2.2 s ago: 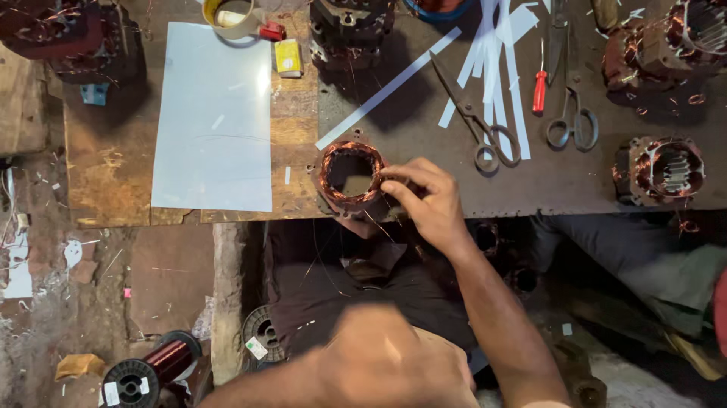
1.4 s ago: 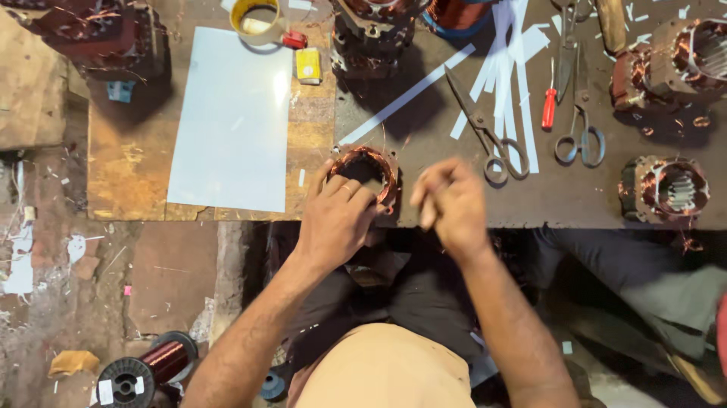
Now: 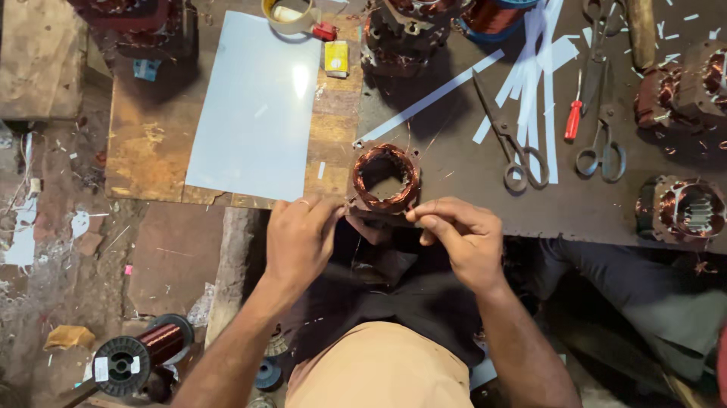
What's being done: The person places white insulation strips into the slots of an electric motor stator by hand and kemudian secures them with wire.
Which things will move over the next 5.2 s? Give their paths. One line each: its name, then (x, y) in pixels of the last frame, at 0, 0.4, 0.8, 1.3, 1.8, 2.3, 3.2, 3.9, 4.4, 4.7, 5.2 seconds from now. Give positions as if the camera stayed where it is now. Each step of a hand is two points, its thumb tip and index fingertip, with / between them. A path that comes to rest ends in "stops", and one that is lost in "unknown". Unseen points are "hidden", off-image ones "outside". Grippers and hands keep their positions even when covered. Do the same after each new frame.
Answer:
copper-wound motor stator: (385, 181) (385, 181) (385, 181) (385, 181) (385, 181) (385, 181) (385, 181) (385, 181) (393, 196) stops
white insulation strip: (429, 99) (429, 99) (429, 99) (429, 99) (429, 99) (429, 99) (429, 99) (429, 99) (429, 99) (426, 107) (474, 205)
left hand: (343, 212)/(338, 205) (369, 215)/(366, 211) (368, 199)/(370, 199) (406, 206)/(412, 200) (405, 213)/(410, 203) (388, 168)/(396, 155) (432, 158)/(440, 162) (369, 217)/(341, 168) (372, 244)/(353, 207) (367, 242)/(351, 210) (391, 254)/(388, 245)
right hand: (425, 219)/(417, 213) (387, 215)/(374, 212) (392, 221)/(378, 214) (427, 152)/(418, 149) (374, 128)/(377, 126) (453, 157)/(432, 136) (450, 174)/(447, 166) (478, 216)/(474, 214) (488, 139)/(490, 127) (449, 132)/(445, 104) (468, 227)/(479, 209)

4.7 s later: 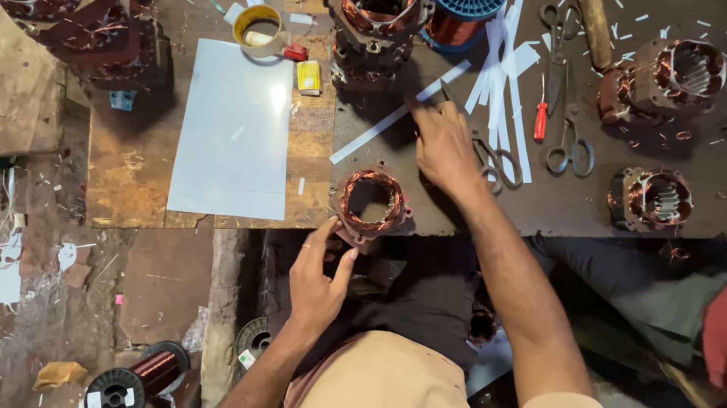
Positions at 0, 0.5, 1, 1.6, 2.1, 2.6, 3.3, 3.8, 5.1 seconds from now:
white insulation strip: (398, 114) (450, 206) (433, 285) (397, 268) (421, 264) (424, 253) (403, 186) (393, 175) (425, 231)
left hand: (351, 251)/(333, 220) (374, 260)/(371, 252) (418, 276)/(433, 264) (407, 259)/(408, 260) (425, 285)/(423, 280) (426, 286)/(424, 283) (364, 252)/(362, 160) (369, 245)/(383, 163) (367, 247)/(383, 165)
right hand: (424, 137)/(418, 110) (450, 228)/(458, 210) (439, 282)/(426, 278) (426, 267)/(419, 261) (439, 238)/(438, 232) (434, 240)/(438, 223) (419, 196)/(415, 180) (411, 189)/(405, 172) (416, 188)/(394, 169)

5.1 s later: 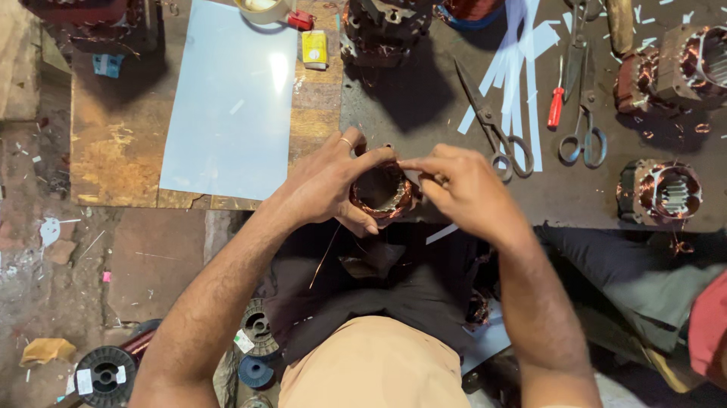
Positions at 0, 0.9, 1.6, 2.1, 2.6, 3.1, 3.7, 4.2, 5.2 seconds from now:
copper-wound motor stator: (381, 189) (388, 193) (390, 191) (386, 190) (385, 189) (396, 191) stops
white insulation strip: (441, 233) (448, 237) (415, 178) (415, 177) (408, 173) (426, 177) (436, 178) (444, 184) (432, 178)
left hand: (372, 242)/(393, 155) (410, 195)/(390, 151) (411, 199)/(393, 156) (391, 238)/(384, 149) (392, 237)/(387, 150) (415, 233)/(391, 148) (411, 234)/(415, 164) (393, 240)/(408, 147) (407, 240)/(416, 155)
right hand: (426, 181)/(404, 160) (427, 187)/(403, 163) (431, 186)/(415, 162) (426, 178)/(421, 162) (422, 182)/(415, 161) (437, 185)/(433, 166) (445, 184)/(440, 167) (453, 190)/(449, 171) (441, 189)/(437, 168)

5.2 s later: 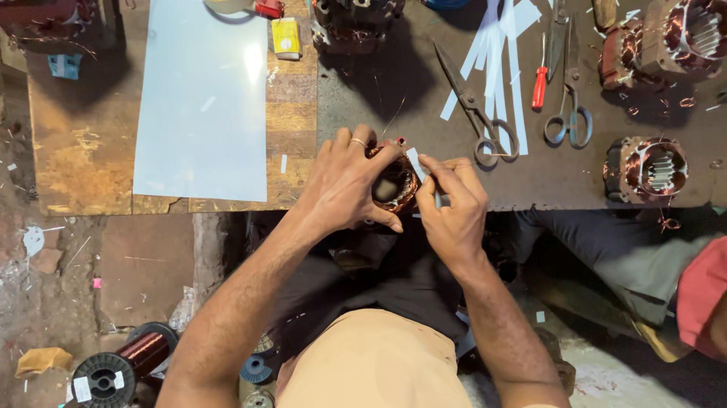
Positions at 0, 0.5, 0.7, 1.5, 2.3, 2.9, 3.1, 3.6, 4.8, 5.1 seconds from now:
copper-wound motor stator: (389, 181) (390, 181) (391, 183) (392, 179) (405, 178) (407, 180) (410, 177) stops
white insulation strip: (418, 168) (432, 194) (421, 217) (425, 228) hidden hidden (498, 271) (483, 240) (464, 181) (459, 201)
left hand: (397, 233)/(401, 144) (399, 232)/(401, 142) (397, 233)/(404, 148) (405, 227)/(403, 143) (419, 222)/(392, 139) (395, 222)/(380, 141) (411, 224)/(405, 130) (416, 222)/(418, 139) (415, 213)/(419, 135) (414, 214)/(419, 136)
right hand: (428, 178)/(423, 156) (420, 177)/(413, 156) (425, 182)/(414, 156) (425, 189)/(425, 177) (447, 168)/(432, 147) (444, 178)/(437, 154) (440, 167)/(436, 150) (448, 164)/(438, 146) (458, 159)/(435, 146) (451, 171)/(439, 145)

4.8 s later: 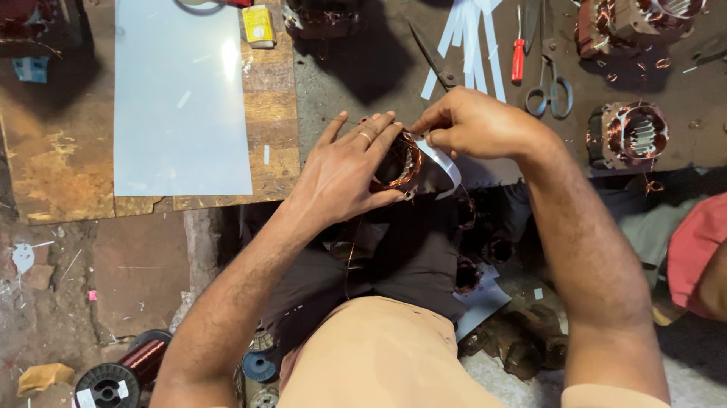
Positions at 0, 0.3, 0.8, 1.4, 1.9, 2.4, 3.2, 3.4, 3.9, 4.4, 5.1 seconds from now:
copper-wound motor stator: (393, 162) (390, 162) (390, 166) (395, 163) (386, 156) (384, 162) (388, 157) (388, 155) (395, 163) (394, 163) (379, 157)
white insulation strip: (444, 164) (440, 185) (435, 217) (395, 240) hidden hidden (444, 183) (435, 207) (425, 212) (398, 216) hidden
left hand: (397, 200)/(393, 122) (397, 201)/(393, 123) (400, 191)/(393, 124) (403, 187)/(395, 124) (385, 199)/(388, 118) (393, 203)/(377, 123) (389, 142)/(377, 101) (396, 195)/(378, 94) (402, 184)/(398, 115) (402, 188)/(401, 115) (384, 201)/(378, 118)
right hand: (435, 142)/(412, 133) (430, 155)/(415, 131) (428, 178)/(412, 135) (414, 189)/(414, 136) (418, 147)/(418, 128) (421, 148)/(413, 134) (428, 144)/(415, 128) (429, 161)/(416, 130) (427, 175)/(414, 134) (411, 187)/(412, 131) (412, 144)/(410, 131)

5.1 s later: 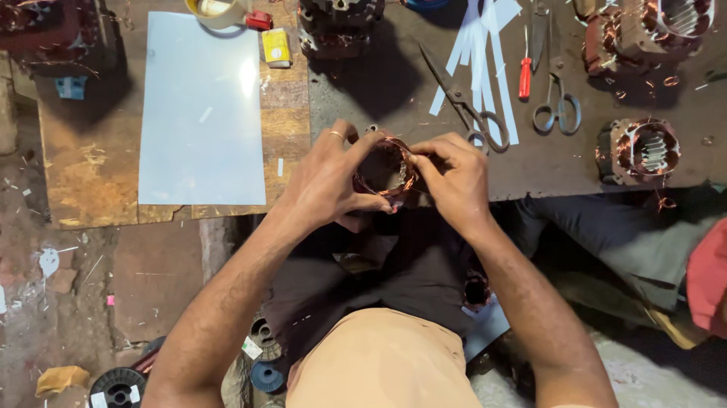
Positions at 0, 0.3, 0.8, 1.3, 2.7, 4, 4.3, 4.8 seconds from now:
white insulation strip: hidden hidden hidden (441, 186) hidden (415, 166) (416, 164) hidden
left hand: (388, 213)/(382, 133) (389, 210)/(381, 134) (400, 214)/(376, 136) (404, 209)/(387, 123) (388, 207)/(384, 131) (402, 216)/(388, 135) stops
right hand: (416, 157)/(414, 145) (414, 160)/(411, 149) (423, 169)/(409, 147) (427, 155)/(414, 140) (418, 167)/(417, 157) (430, 169)/(426, 153) (423, 187)/(416, 174) (424, 196)/(413, 181)

